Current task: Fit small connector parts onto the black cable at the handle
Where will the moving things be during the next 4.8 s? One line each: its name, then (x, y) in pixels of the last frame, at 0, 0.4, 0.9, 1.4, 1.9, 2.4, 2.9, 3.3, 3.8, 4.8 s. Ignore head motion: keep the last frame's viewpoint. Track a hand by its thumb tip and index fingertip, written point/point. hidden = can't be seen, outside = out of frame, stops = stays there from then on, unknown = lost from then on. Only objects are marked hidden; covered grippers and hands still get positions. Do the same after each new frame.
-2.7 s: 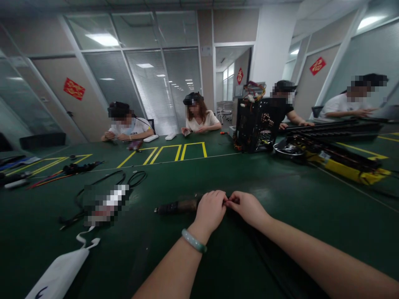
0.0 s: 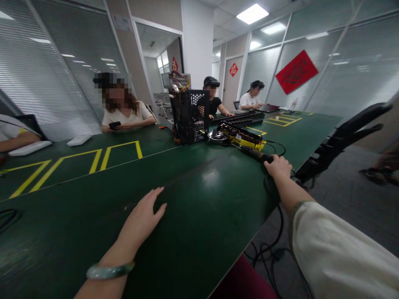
black corded electric screwdriver: (261, 156) (257, 158) (177, 195) (130, 207) (124, 219) (128, 221) (122, 224) stops
left hand: (164, 205)/(161, 189) (164, 204)/(161, 188) (160, 197)/(162, 181) (148, 192)/(148, 184) (157, 194)/(159, 186) (164, 206)/(165, 195) (162, 206)/(164, 200) (163, 207)/(165, 201) (162, 209)/(163, 204) (165, 207)/(167, 204)
right hand: (266, 161)/(272, 157) (264, 163)/(270, 160) (192, 196)/(188, 187) (153, 204)/(146, 194) (168, 197)/(169, 189) (177, 208)/(181, 205) (176, 213)/(178, 213) (173, 203)/(175, 205) stops

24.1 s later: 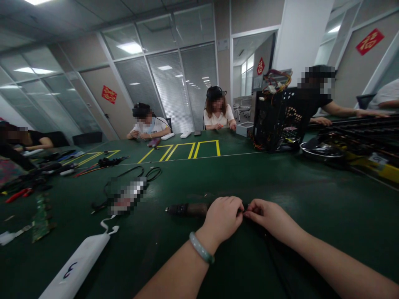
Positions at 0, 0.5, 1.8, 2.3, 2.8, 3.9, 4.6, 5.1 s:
black corded electric screwdriver: (206, 209) (206, 209) hidden hidden (354, 201) (211, 200) (210, 201) (207, 202)
left hand: (242, 213)/(243, 211) (242, 214)/(245, 205) (245, 216)/(247, 196) (245, 219)/(248, 198) (246, 214)/(247, 194) (239, 204)/(237, 190) (239, 208)/(237, 198) (239, 208)/(241, 202)

